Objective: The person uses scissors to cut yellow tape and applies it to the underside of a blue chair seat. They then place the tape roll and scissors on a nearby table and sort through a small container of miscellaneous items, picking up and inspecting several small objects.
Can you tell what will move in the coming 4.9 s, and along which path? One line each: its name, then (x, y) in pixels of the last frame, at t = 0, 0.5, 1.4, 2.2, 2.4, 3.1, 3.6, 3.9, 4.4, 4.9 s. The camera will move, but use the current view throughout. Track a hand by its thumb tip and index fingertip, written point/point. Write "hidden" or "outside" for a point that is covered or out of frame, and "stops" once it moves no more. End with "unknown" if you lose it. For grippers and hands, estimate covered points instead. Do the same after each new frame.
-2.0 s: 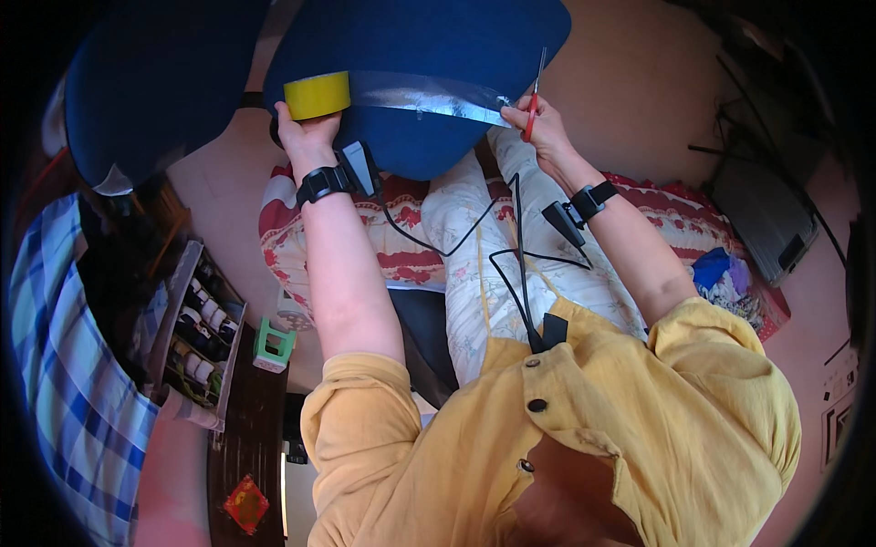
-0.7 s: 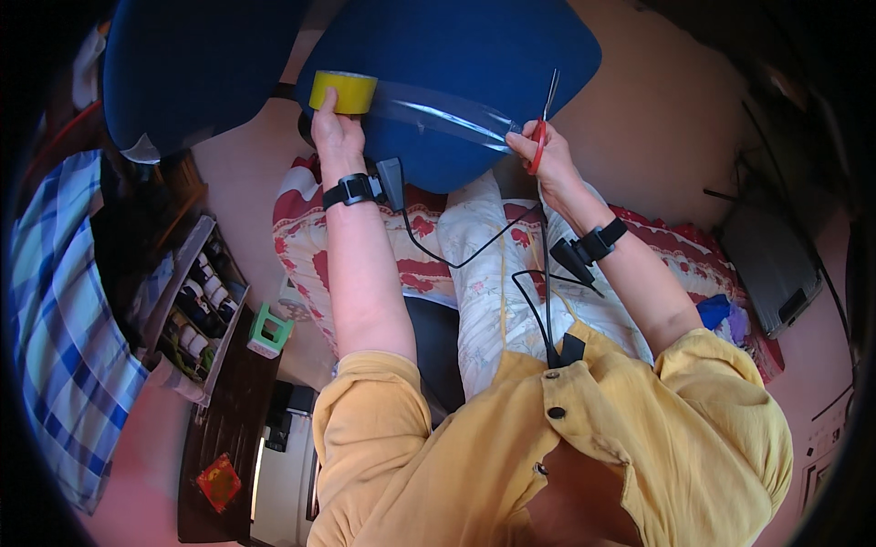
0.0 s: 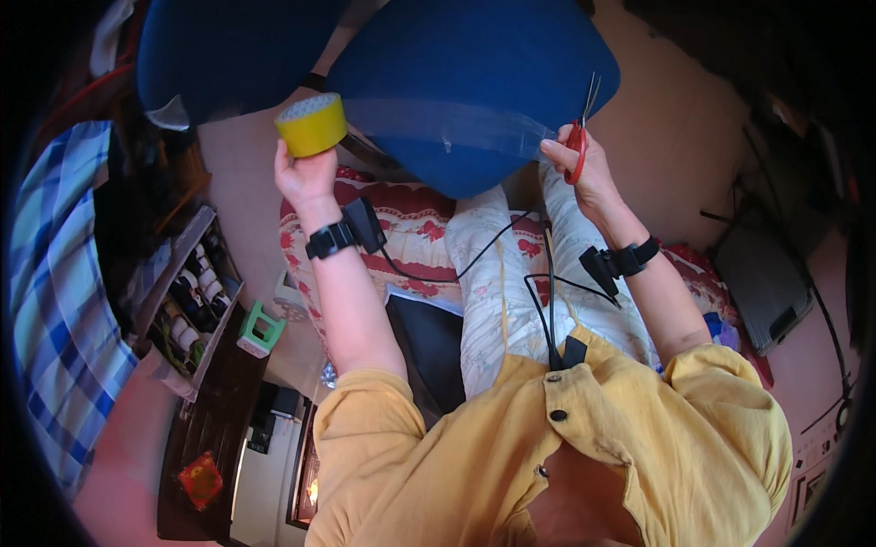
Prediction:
yellow tape roll: (311, 124) (204, 218) (103, 167) (135, 117) (161, 124) (122, 108) (151, 78) (155, 76) (147, 94) (149, 64)
red-handled scissors: (582, 127) (582, 160) (385, 151) (146, 492) outside (55, 295) (241, 117) (229, 73) (304, 39) (398, 16)
long strip of clear tape: (445, 126) (374, 188) (181, 165) (149, 200) (160, 231) (135, 147) (180, 93) (180, 83) (188, 77) (224, 35)
left hand: (282, 141)/(290, 121) (202, 251)/(185, 223) (84, 189)/(92, 166) (111, 147)/(130, 117) (140, 154)/(152, 125) (113, 119)/(131, 92) (138, 76)/(149, 62) (140, 91)/(158, 65) (134, 95)/(148, 74) (144, 54)/(152, 43)
right hand: (541, 141)/(557, 142) (531, 186)/(541, 172) (288, 206)/(342, 170) (133, 432)/(126, 416) (153, 497)/(145, 481) (65, 281)/(100, 245) (205, 97)/(215, 124) (193, 60)/(208, 79) (262, 25)/(258, 44) outside/(356, 12)

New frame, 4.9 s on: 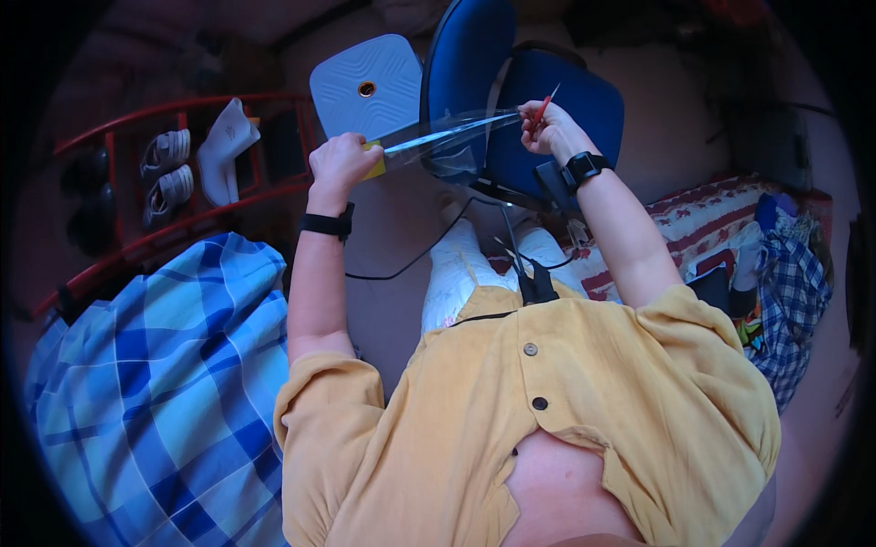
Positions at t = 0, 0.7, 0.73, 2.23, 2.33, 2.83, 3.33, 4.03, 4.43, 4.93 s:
yellow tape roll: (371, 160) (373, 150) (373, 150) (358, 158) (358, 157) (361, 155) (383, 152) (426, 146) (436, 137) (435, 145)
red-handled scissors: (543, 108) (521, 108) (520, 108) (499, 117) (482, 117) (495, 130) (481, 98) (426, 99) (429, 102) (434, 86)
long strip of clear tape: (449, 133) (451, 125) (451, 125) (452, 131) (450, 133) (431, 144) (427, 137) (410, 156) (415, 158) (420, 155)
left hand: (374, 148)/(361, 147) (378, 144)/(363, 144) (379, 144)/(363, 145) (365, 152)/(346, 150) (364, 152)/(345, 150) (368, 152)/(349, 152) (381, 151)/(372, 151) (425, 143)/(417, 145) (439, 142)/(431, 136) (435, 142)/(430, 143)
right hand: (522, 103)/(523, 111) (507, 111)/(504, 115) (506, 110)/(503, 116) (481, 122)/(489, 121) (470, 127)/(478, 123) (480, 131)/(485, 130) (490, 112)/(489, 90) (430, 109)/(430, 93) (432, 112)/(433, 94) (431, 100)/(453, 77)

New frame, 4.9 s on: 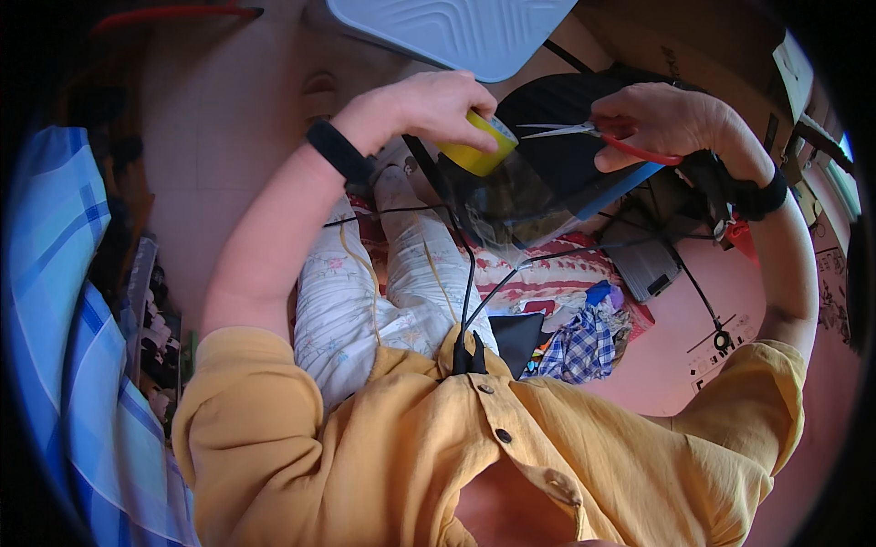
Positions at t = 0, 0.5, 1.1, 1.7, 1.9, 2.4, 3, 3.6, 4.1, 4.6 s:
yellow tape roll: (479, 144) (471, 144) (490, 143) (490, 143) (493, 146) (497, 156) (488, 138) (377, 152) (522, 199) (644, 99)
red-handled scissors: (591, 130) (589, 136) (572, 133) (558, 138) (552, 142) (551, 152) (537, 147) (547, 69) (661, 208) (709, 165)
long strip of clear tape: (504, 212) (501, 204) (502, 209) (504, 208) (507, 211) (510, 214) (512, 211) (529, 197) stops
left hand: (488, 148)/(468, 124) (488, 143)/(473, 124) (508, 147)/(493, 130) (512, 145)/(496, 131) (516, 147)/(501, 133) (516, 157)/(506, 143) (509, 134)/(495, 123) (409, 126)/(388, 127) (582, 80)/(562, 110) (536, 245)/(537, 191)
right hand: (587, 163)/(607, 140) (584, 170)/(610, 146) (565, 164)/(598, 143) (547, 165)/(589, 151) (539, 167)/(588, 155) (546, 180)/(583, 159) (531, 177)/(571, 150) (549, 91)/(556, 62) (582, 253)/(584, 155) (661, 157)/(668, 118)

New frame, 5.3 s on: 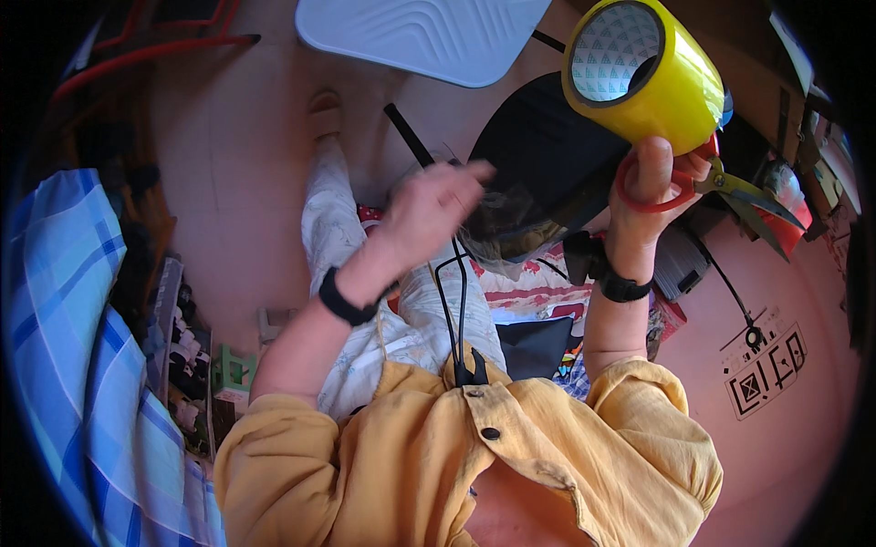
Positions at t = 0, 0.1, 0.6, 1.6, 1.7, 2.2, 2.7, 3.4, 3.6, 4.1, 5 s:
yellow tape roll: (643, 75) (644, 76) (639, 73) (609, 239) (599, 238) (539, 158) (540, 156) (541, 172) stops
red-handled scissors: (712, 178) (715, 179) (707, 167) (614, 254) (602, 252) (511, 166) (515, 160) (531, 168) (507, 195) (515, 134) (530, 143)
long strip of clear tape: (504, 219) (504, 219) (504, 219) (504, 219) (504, 219) (504, 219) (504, 219) (504, 219) (504, 219) (526, 166) (566, 185)
left hand: (482, 199)/(489, 168) (501, 223)/(510, 191) (504, 204)/(495, 154) (534, 184)/(517, 134) (529, 176)/(514, 129) (525, 172)/(516, 126) (527, 173)/(521, 127) (557, 197)/(557, 125) (559, 206)/(581, 192) (539, 190)/(551, 184) (535, 191)/(544, 179)
right hand: (650, 141)/(679, 102) (651, 141)/(677, 100) (643, 130)/(672, 94) (601, 259)/(608, 230) (590, 256)/(596, 229) (506, 175)/(525, 166) (504, 172)/(526, 159) (520, 175)/(531, 170) (507, 189)/(503, 180) (510, 133)/(493, 129) (526, 139)/(509, 140)

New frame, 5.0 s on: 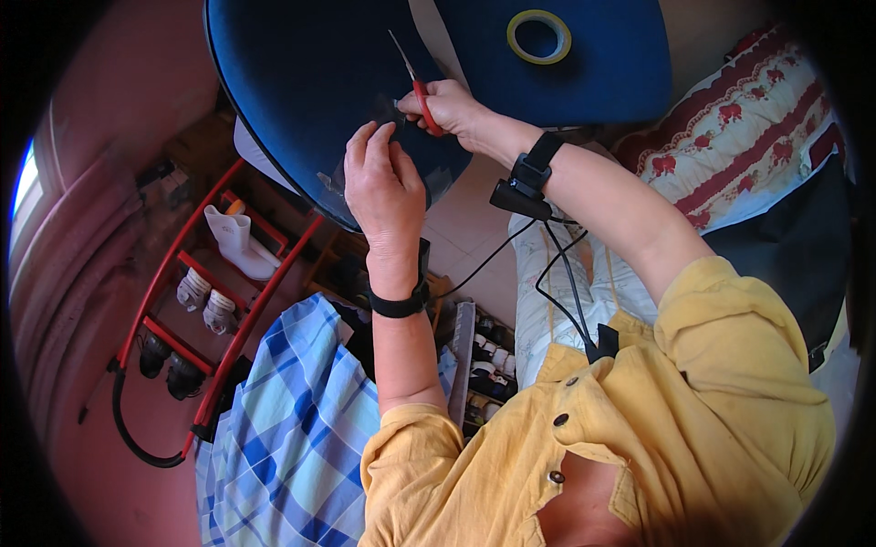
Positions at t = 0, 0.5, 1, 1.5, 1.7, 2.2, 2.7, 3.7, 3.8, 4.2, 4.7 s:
red-handled scissors: (416, 85) (416, 93) (469, 148) (430, 155) (422, 149) (418, 143) (412, 141) (365, 106) (371, 85) (397, 75) (454, 145)
long strip of clear tape: (383, 116) (388, 125) (382, 164) (369, 170) (365, 167) (362, 161) (359, 159) (365, 170) stops
left hand: (393, 144)/(390, 127) (380, 124)/(379, 99) (387, 104)/(397, 103) (403, 95)/(407, 94) (405, 92)/(407, 93) (405, 90)/(412, 92) (401, 89)/(408, 91) (310, 190)/(316, 184) (310, 201)/(316, 195) (294, 220)/(299, 210) (383, 242)/(391, 259)
right hand: (394, 101)/(403, 109) (394, 113)/(398, 113) (459, 175)/(485, 152) (421, 189)/(455, 171) (413, 180)/(447, 167) (409, 169)/(439, 161) (404, 161)/(435, 162) (374, 127)/(375, 117) (377, 107)/(376, 100) (386, 107)/(393, 102) (440, 171)/(456, 167)

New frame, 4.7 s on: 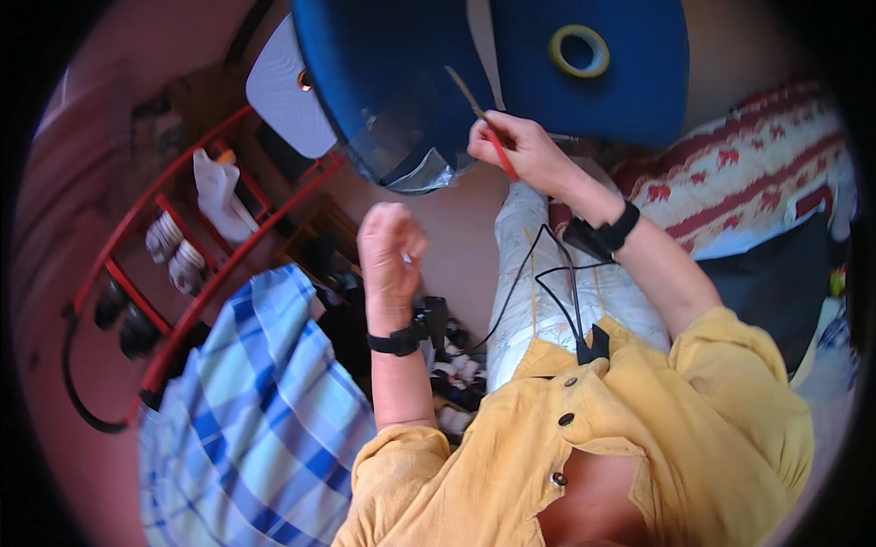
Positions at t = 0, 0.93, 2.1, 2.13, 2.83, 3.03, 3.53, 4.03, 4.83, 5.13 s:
red-handled scissors: (485, 123) (450, 155) (396, 176) (397, 177) (473, 161) (481, 143) (545, 146) (547, 98) (602, 82) (582, 88)
long strip of clear tape: (387, 137) (385, 149) (398, 153) (399, 153) (388, 137) stops
small scrap of clear tape: hidden (427, 185) (440, 170) (440, 170) (468, 197) (384, 192) (403, 179) (508, 159) (551, 124) (535, 129)
left hand: (393, 205)/(396, 224) (434, 187)/(451, 180) (447, 172)/(459, 160) (448, 172)/(460, 160) (478, 203)/(496, 220) (382, 200)/(414, 216) (411, 173)/(434, 196) (518, 175)/(524, 196) (420, 160)/(349, 165) (410, 153)/(381, 164)
right hand: (467, 145)/(479, 146) (439, 183)/(513, 141) (390, 208)/(451, 143) (391, 209)/(450, 144) (479, 202)/(520, 143) (479, 172)/(540, 156) (542, 166)/(585, 173) (541, 135)/(548, 135) (573, 118)/(581, 118) (557, 124)/(566, 123)

